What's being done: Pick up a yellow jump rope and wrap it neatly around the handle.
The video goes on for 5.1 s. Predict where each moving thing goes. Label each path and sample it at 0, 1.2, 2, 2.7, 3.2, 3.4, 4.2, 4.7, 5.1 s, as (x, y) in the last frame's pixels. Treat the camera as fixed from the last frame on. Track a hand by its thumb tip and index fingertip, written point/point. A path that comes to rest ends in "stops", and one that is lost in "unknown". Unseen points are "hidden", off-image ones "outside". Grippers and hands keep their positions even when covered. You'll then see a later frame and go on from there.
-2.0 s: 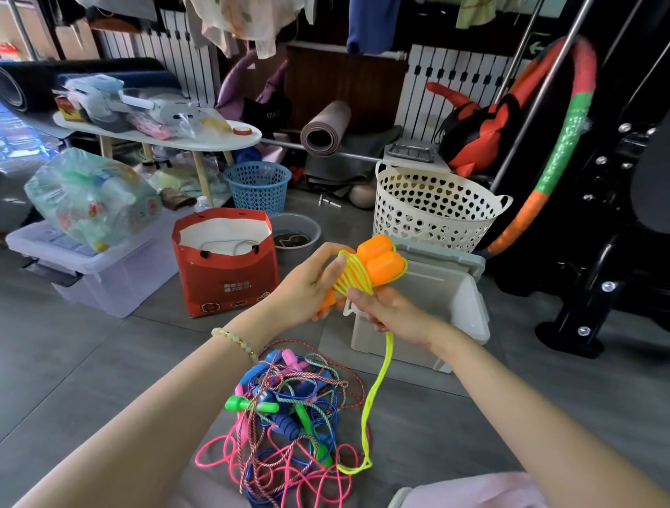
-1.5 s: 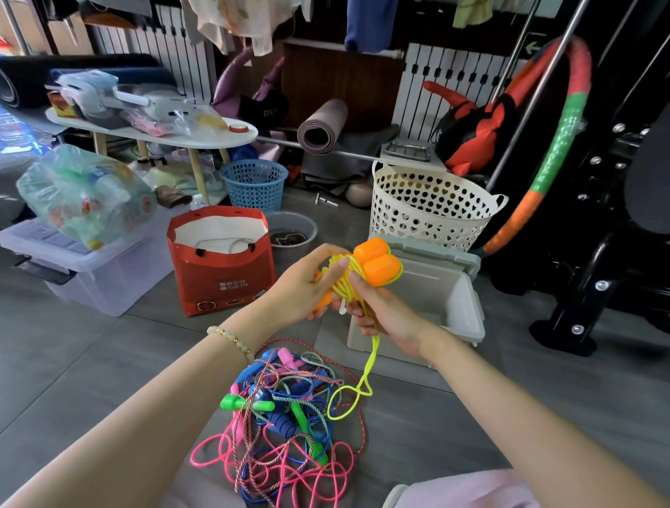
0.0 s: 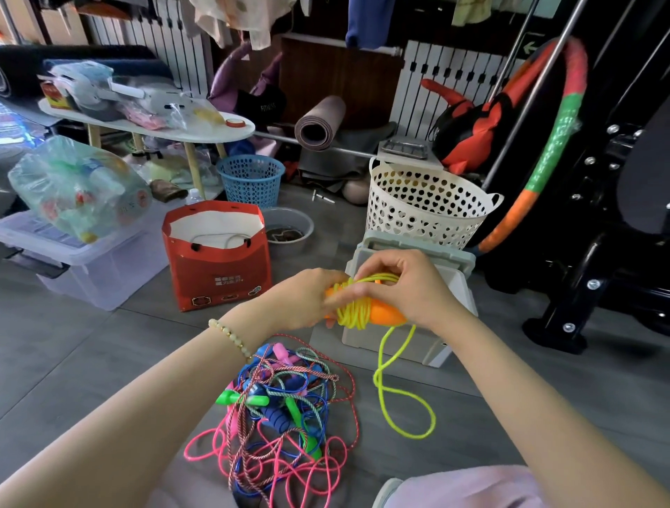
yellow jump rope with orange handles: (359, 306) (360, 322) (354, 269) (323, 250) (325, 254) (331, 264) (372, 332) (363, 317) (353, 285)
left hand: (367, 283)/(347, 304) (365, 298)/(343, 321) (347, 253)/(353, 255) (316, 231)/(315, 241) (324, 242)/(314, 247) (332, 252)/(320, 254) (382, 328)/(379, 318) (360, 299)/(358, 304) (347, 264)/(348, 257)
right hand: (346, 289)/(354, 282) (364, 287)/(347, 292) (353, 262)/(352, 283) (347, 275)/(344, 281) (347, 291)/(352, 287) (341, 276)/(346, 272) (359, 301)/(370, 300) (380, 270)/(343, 278) (369, 280)/(338, 294)

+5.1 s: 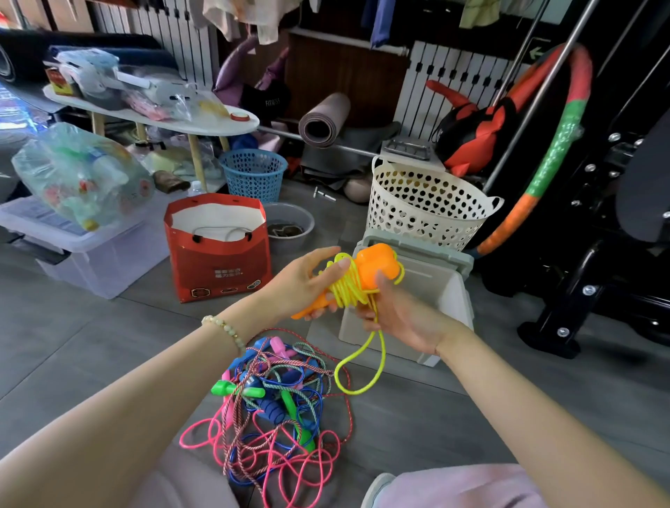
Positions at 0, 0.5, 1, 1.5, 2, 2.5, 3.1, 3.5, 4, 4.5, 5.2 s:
yellow jump rope with orange handles: (354, 280) (332, 253) (365, 317) (353, 277) (339, 265) (334, 251) (335, 251) (340, 253) (339, 262) (335, 259) (332, 262)
left hand: (349, 259)/(349, 253) (330, 238)/(324, 243) (381, 297)/(371, 304) (340, 248)/(357, 262) (338, 247)/(354, 275) (341, 232)/(349, 254) (335, 231)/(354, 256) (336, 226)/(364, 256) (334, 224)/(343, 266) (332, 229)/(330, 264) (338, 229)/(325, 255)
right hand: (370, 275)/(338, 289) (339, 298)/(347, 310) (354, 303)/(372, 295) (352, 265)/(366, 264) (354, 266)/(360, 259) (352, 262)/(367, 251) (344, 249)/(342, 232) (344, 257)/(350, 250) (352, 249)/(344, 246) (335, 265)/(335, 250) (340, 255)/(336, 253)

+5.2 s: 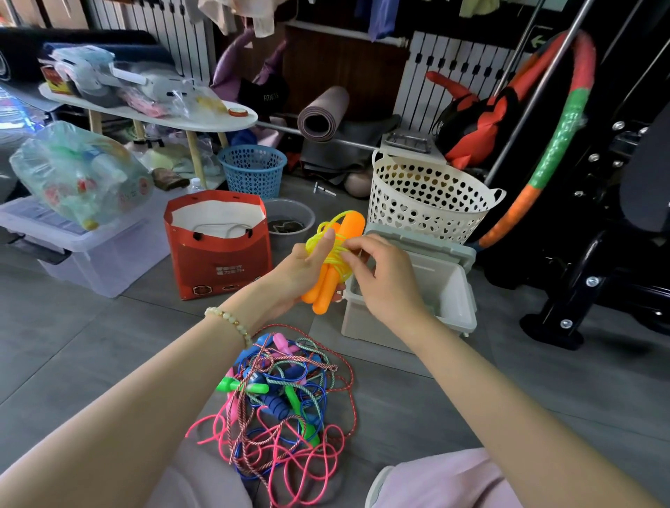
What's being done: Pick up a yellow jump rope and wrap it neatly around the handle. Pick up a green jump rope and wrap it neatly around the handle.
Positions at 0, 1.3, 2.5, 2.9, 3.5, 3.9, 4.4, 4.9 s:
yellow jump rope with orange handles: (334, 257) (329, 276) (323, 295) (333, 259) (342, 256) (375, 301) (421, 363) (423, 382)
left hand: (339, 224)/(326, 250) (340, 245)/(319, 267) (337, 265)/(343, 289) (333, 235)/(334, 265) (343, 234)/(336, 249) (381, 279)/(369, 291) (374, 320)/(372, 333) (354, 364)/(351, 365)
right hand: (342, 250)/(338, 248) (335, 268)/(329, 269) (325, 297)/(329, 290) (367, 243)/(370, 251) (356, 247)/(372, 246) (382, 263)/(380, 261) (435, 349)/(438, 349) (435, 375)/(442, 377)

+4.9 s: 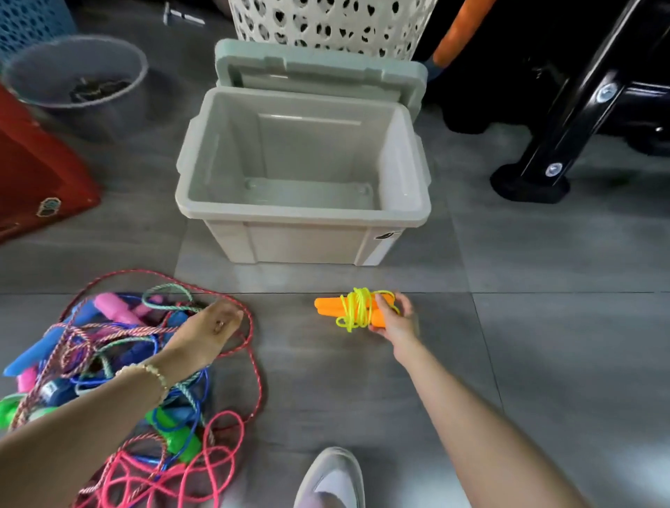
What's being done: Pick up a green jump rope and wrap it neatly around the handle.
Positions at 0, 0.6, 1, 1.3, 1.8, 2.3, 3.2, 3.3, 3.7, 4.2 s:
green jump rope: (157, 414) (157, 414) (157, 414) (105, 418) (90, 380) outside outside outside hidden hidden
left hand: (240, 316)/(240, 316) (155, 304)/(159, 304) (26, 365)/(32, 361) (41, 436)/(52, 379) (16, 363)/(3, 371) outside unknown
right hand: (374, 294)/(386, 292) (336, 266)/(347, 250) (126, 325)/(145, 316) (63, 418)/(83, 394) (31, 354)/(31, 363) (2, 186)/outside unknown

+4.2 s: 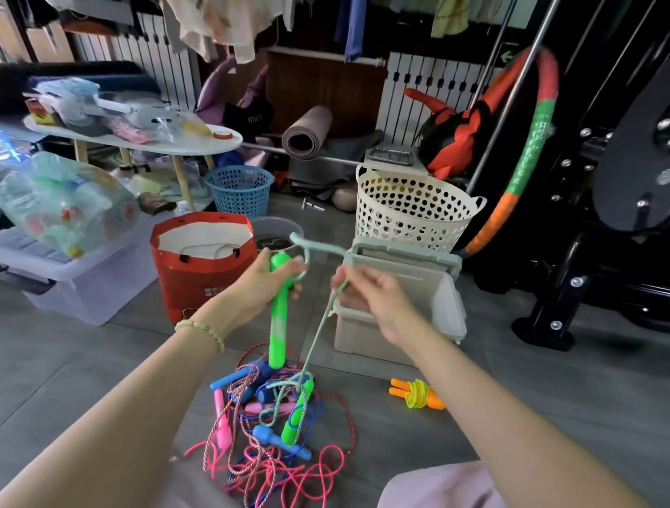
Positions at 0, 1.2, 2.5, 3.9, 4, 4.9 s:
green jump rope: (293, 309) (303, 338) (286, 307) (284, 296) (275, 293) (270, 291)
left hand: (304, 260)/(283, 251) (339, 306)/(338, 299) (299, 248)/(306, 245) (281, 224)/(280, 226) (259, 220)/(260, 224) (242, 215)/(248, 217)
right hand: (346, 270)/(335, 272) (353, 248)/(343, 254) (329, 277)/(317, 281) (300, 272)/(276, 289) (291, 317)/(279, 332) (318, 337)/(312, 345)

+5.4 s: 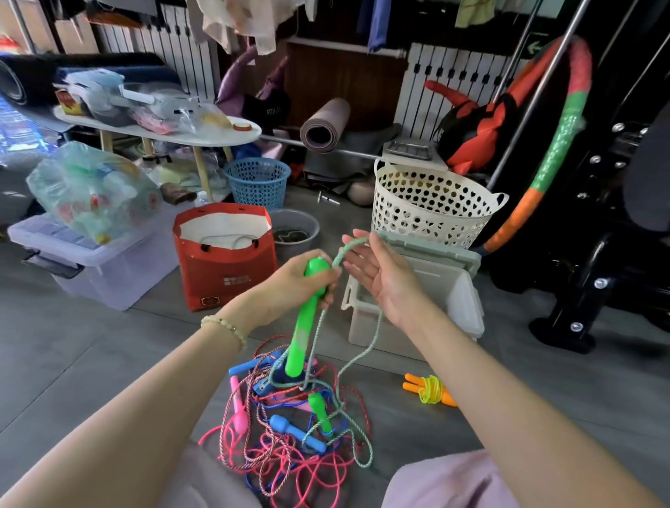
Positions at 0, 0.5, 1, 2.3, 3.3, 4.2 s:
green jump rope: (312, 319) (293, 318) (302, 295) (308, 288) (311, 269) (356, 281)
left hand: (341, 270)/(334, 273) (318, 265)/(323, 258) (295, 215)/(296, 222) (304, 235)/(305, 233) (324, 255)/(331, 258) (371, 298)/(359, 262)
right hand: (367, 233)/(349, 235) (349, 258)/(337, 259) (312, 317)/(305, 332) (304, 307)/(291, 313) (340, 270)/(351, 269) (352, 253)/(365, 225)

